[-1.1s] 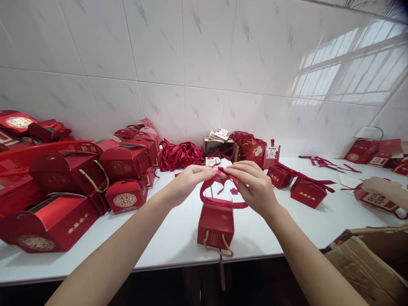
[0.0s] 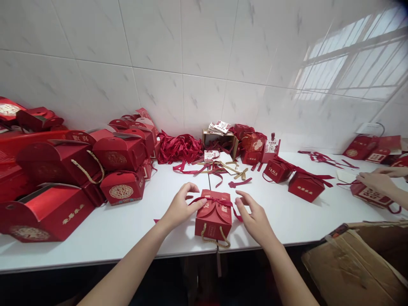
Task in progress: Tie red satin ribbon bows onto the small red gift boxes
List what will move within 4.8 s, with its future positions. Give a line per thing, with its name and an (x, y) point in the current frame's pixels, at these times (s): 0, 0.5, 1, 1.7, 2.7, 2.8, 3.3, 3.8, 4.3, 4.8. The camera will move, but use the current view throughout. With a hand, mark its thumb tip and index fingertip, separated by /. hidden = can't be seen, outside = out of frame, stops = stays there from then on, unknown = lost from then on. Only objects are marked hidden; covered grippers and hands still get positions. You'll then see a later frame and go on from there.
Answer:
small red gift box with gold rope handles: (214, 217) (214, 217) (217, 227) (218, 222) (219, 223) (219, 223) (221, 222) (218, 224) (296, 195) (303, 193)
red satin ribbon: (215, 201) (215, 203) (217, 202) (220, 200) (216, 206) (217, 205) (219, 205) (216, 208) (305, 182) (309, 181)
small red gift box with red cord handles: (119, 154) (119, 154) (119, 154) (119, 154) (119, 154) (119, 154) (119, 154) (119, 154) (119, 154) (131, 148)
left hand: (204, 197)/(199, 194) (201, 194)/(197, 196) (216, 202)/(221, 207) (211, 203)/(223, 200) (211, 197)/(209, 208) (211, 200)/(206, 213) (206, 200)/(201, 209) (202, 198)/(202, 207) (139, 158)/(97, 140) (141, 155)/(111, 137)
right hand: (237, 200)/(235, 192) (235, 205)/(244, 208) (224, 203)/(225, 213) (224, 207)/(224, 206) (232, 202)/(232, 203) (233, 206)/(234, 205) (239, 205)/(239, 199) (228, 235)/(226, 189) (274, 202)/(319, 194) (256, 210)/(269, 197)

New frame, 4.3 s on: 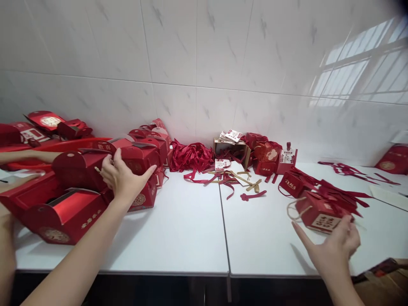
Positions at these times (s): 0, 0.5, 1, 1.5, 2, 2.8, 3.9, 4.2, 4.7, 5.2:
small red gift box with red cord handles: (138, 159) (147, 157) (226, 215) (226, 215) (226, 215) (224, 218) (224, 216) (224, 217) (225, 212) (224, 212)
red satin ribbon: (199, 179) (199, 179) (199, 179) (200, 174) (176, 179) (194, 207) (196, 208) (197, 209) (208, 196) (206, 194)
left hand: (154, 166)/(119, 149) (156, 164)/(131, 146) (201, 189)/(203, 181) (197, 178)/(197, 180) (195, 155)/(193, 156) (212, 192)/(213, 194) (212, 193)/(217, 187) (215, 194)/(223, 188) (227, 170)/(228, 185) (225, 164)/(224, 172)
right hand: (294, 221)/(352, 216) (273, 228)/(288, 214) (273, 228)/(282, 217) (276, 228)/(282, 219) (277, 227)/(280, 220) (224, 201)/(222, 201) (224, 195)/(217, 196) (222, 193)/(218, 201) (249, 170)/(246, 178) (233, 200)/(233, 177)

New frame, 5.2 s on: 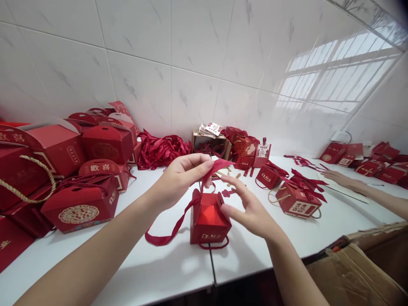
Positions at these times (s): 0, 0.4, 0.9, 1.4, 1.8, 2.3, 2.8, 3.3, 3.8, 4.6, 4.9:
small red gift box with red cord handles: (210, 221) (210, 223) (206, 225) (207, 224) (208, 225) (208, 225) (209, 226) (221, 244) stops
red satin ribbon: (189, 207) (180, 221) (170, 235) (172, 234) (225, 196) (229, 195) (245, 196) (208, 204) (210, 198) (212, 203) (218, 204)
left hand: (214, 164)/(212, 175) (223, 178)/(221, 186) (222, 194)/(222, 200) (223, 192)/(222, 197) (225, 194)/(224, 199) (234, 197)/(233, 193) (228, 193)/(223, 187) (186, 228)/(187, 220) (182, 193)/(181, 189) (173, 157)/(178, 159) (204, 137)/(206, 140)
right hand: (221, 207)/(221, 179) (222, 213)/(222, 185) (224, 213)/(224, 190) (222, 212)/(223, 191) (234, 201)/(233, 198) (234, 195)/(232, 202) (318, 185)/(308, 189) (236, 216)/(232, 233) (252, 196)/(249, 197) (265, 176)/(259, 173) (266, 150)/(261, 147)

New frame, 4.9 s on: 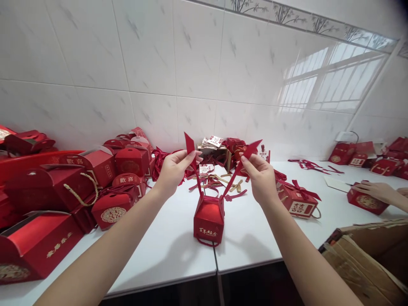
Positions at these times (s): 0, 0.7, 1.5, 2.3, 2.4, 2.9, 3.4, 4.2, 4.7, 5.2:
small red gift box with red cord handles: (209, 220) (209, 220) (209, 220) (209, 220) (209, 220) (209, 220) (209, 220) (217, 234) (216, 231) (216, 237)
red satin ribbon: (210, 197) (213, 197) (218, 171) (215, 174) (211, 180) (212, 211) (213, 212) (214, 213) (217, 213) (216, 217)
left hand: (198, 151)/(201, 153) (207, 144)/(212, 148) (217, 172)/(217, 155) (208, 174)/(207, 157) (195, 176)/(194, 166) (174, 214)/(174, 213) (206, 208)/(198, 207) (214, 208)/(216, 219) (211, 215)/(221, 216) (208, 218)/(212, 221)
right hand: (242, 157)/(241, 155) (240, 148)/(237, 149) (227, 167)/(219, 170) (234, 177)/(225, 172) (244, 182)/(237, 181) (258, 210)/(261, 202) (221, 206)/(223, 199) (219, 211)/(218, 218) (220, 220)/(221, 224) (223, 222)/(224, 224)

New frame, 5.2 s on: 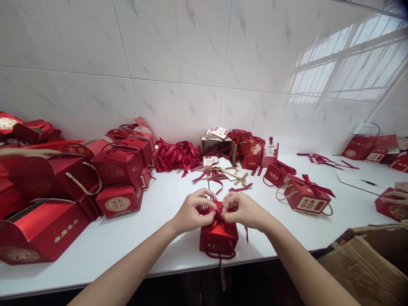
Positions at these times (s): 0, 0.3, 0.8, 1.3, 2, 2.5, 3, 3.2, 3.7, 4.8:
small red gift box with red cord handles: (219, 233) (217, 230) (221, 229) (226, 229) (276, 173) stops
red satin ribbon: (219, 211) (216, 212) (219, 215) (226, 215) (280, 165) stops
small red gift box with red cord handles: (118, 165) (118, 165) (118, 165) (118, 165) (118, 165) (122, 164) (154, 166) (196, 197) (214, 215) (214, 215)
left hand: (211, 212)/(215, 215) (202, 206)/(203, 210) (209, 210)/(202, 217) (214, 207)/(208, 210) (205, 206)/(209, 194) (141, 165)/(114, 151) (159, 180)/(135, 150) (191, 203)/(180, 174) (195, 181)/(192, 175) (195, 160)/(190, 150)
right hand: (226, 216)/(227, 218) (237, 212)/(239, 214) (242, 214)/(241, 208) (233, 237)/(228, 211) (254, 185)/(256, 182) (255, 184)/(257, 182) (255, 184)/(257, 183) (255, 184)/(256, 183) (256, 183)/(257, 181) (219, 133)/(201, 136)

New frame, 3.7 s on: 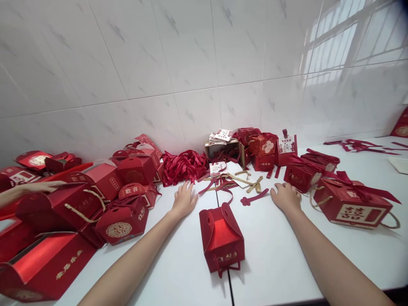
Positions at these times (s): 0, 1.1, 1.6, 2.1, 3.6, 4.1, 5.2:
small red gift box with red cord handles: (221, 239) (221, 239) (221, 239) (226, 239) (214, 214) (214, 214) (225, 209)
red satin ribbon: hidden (188, 168) (241, 209) (264, 218) (250, 199) (251, 200) (231, 208)
left hand: (200, 195)/(197, 187) (169, 185)/(163, 171) unknown
right hand: (273, 189)/(275, 186) (207, 141)/(187, 147) (250, 138)/(249, 131) (288, 131)/(291, 126) (225, 191)/(240, 192) (223, 194)/(232, 199) (225, 155)/(223, 156)

